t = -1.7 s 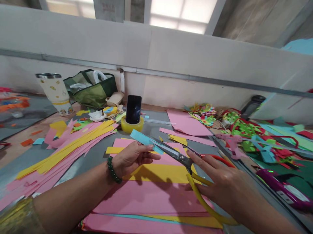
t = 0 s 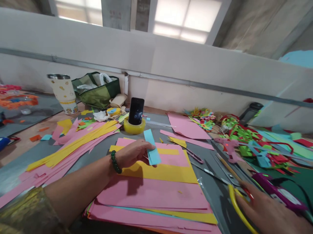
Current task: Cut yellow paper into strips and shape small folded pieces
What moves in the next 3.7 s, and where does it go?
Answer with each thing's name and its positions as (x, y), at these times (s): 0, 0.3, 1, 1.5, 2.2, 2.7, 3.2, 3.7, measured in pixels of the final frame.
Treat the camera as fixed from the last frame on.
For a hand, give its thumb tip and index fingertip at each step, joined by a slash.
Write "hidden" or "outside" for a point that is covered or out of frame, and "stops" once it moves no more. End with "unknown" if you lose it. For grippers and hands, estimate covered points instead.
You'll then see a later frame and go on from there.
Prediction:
light blue paper strip: (152, 147) (152, 159) (153, 154) (154, 152) (147, 155) (141, 159) (144, 154) (146, 159)
scissors with red and yellow handles: (232, 185) (223, 183) (229, 187) (229, 187) (229, 187) (229, 187) (229, 187) (225, 185)
left hand: (157, 148)/(155, 156) (155, 163)/(149, 163) (159, 158)/(157, 166) (153, 153)/(150, 160) (148, 159)/(150, 163) (156, 150)/(155, 170) (156, 156)/(152, 162) (158, 154)/(157, 158)
right hand: (235, 188)/(230, 186) (227, 184)/(226, 185) (162, 151)/(167, 152) (166, 150)/(166, 150) (163, 152)/(159, 149) (159, 157)/(155, 154) (204, 166)/(198, 160) (229, 192)/(226, 185)

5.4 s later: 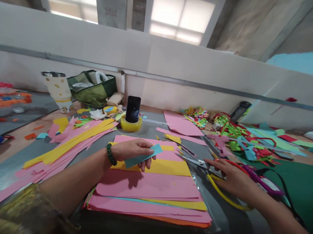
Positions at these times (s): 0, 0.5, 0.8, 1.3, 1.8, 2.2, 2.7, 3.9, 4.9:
light blue paper strip: (144, 156) (146, 160) (155, 150) (159, 142) (157, 141) (146, 160) (156, 152) (156, 155) (148, 161)
left hand: (157, 152)/(153, 159) (161, 158)/(154, 166) (152, 152)/(149, 158) (151, 142)/(148, 147) (148, 142)/(152, 141) (159, 155)/(156, 169) (159, 155)/(153, 164) (160, 151)/(154, 165) (161, 155)/(156, 167)

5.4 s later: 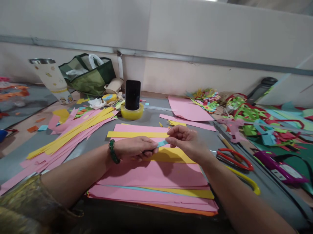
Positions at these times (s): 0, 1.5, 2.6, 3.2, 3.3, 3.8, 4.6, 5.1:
light blue paper strip: (159, 144) (166, 138) (164, 135) (159, 140) (156, 144) (158, 146) (172, 126) (161, 138)
left hand: (163, 143)/(155, 153) (162, 139)/(151, 149) (156, 132)/(157, 146) (156, 138)/(149, 153) (158, 140)/(156, 156) (164, 145)/(157, 160) (148, 124)/(143, 134) (159, 136)/(156, 148)
right hand: (166, 139)/(169, 135) (176, 134)/(178, 132) (178, 131)/(180, 130) (175, 135)/(177, 133) (169, 138)/(171, 137) (160, 143)/(160, 146) (187, 127)/(188, 130) (170, 135)/(170, 137)

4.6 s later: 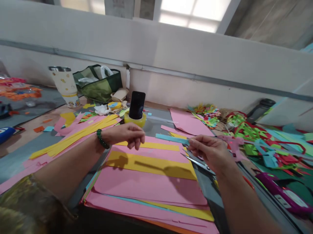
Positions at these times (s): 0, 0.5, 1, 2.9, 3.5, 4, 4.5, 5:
light blue paper strip: (172, 139) (161, 150) (157, 133) (145, 131) stops
scissors with red and yellow handles: (213, 172) (213, 172) (213, 172) (192, 175) (177, 173) (172, 172) stops
left hand: (149, 135)/(144, 144) (160, 148)/(155, 159) (161, 139)/(160, 141) (159, 136)/(159, 140) (162, 140)/(161, 144) stops
right hand: (186, 142)/(187, 144) (170, 148)/(170, 150) (172, 139)/(172, 141) (197, 193)/(189, 165) (182, 190)/(175, 166) (183, 184)/(172, 169) (183, 181)/(173, 169) (181, 181)/(175, 170)

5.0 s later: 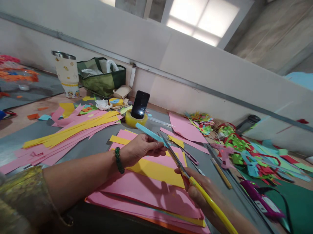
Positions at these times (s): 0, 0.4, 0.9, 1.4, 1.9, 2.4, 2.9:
light blue paper strip: (150, 134) (150, 133) (150, 134) (154, 134) (161, 141) (165, 145) (158, 154)
scissors with red and yellow handles: (186, 175) (187, 175) (188, 176) (225, 180) (229, 190) stops
left hand: (169, 143)/(166, 147) (168, 143)/(165, 148) (168, 144)/(165, 148) (165, 146)/(164, 151) (159, 161)/(161, 161) (166, 157)/(161, 156) (166, 150)/(162, 157)
right hand: (185, 184)/(174, 172) (184, 184)/(174, 173) (181, 185)/(176, 178) (216, 176)/(219, 180) (208, 168)/(206, 160) (165, 142)/(162, 134) (163, 147)/(163, 131)

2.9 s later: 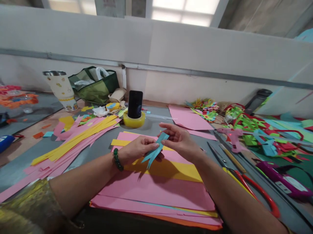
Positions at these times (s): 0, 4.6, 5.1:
light blue paper strip: (156, 150) (183, 119) (182, 121)
right hand: (160, 141)/(159, 126) (191, 117)/(196, 116) (188, 117)/(193, 117)

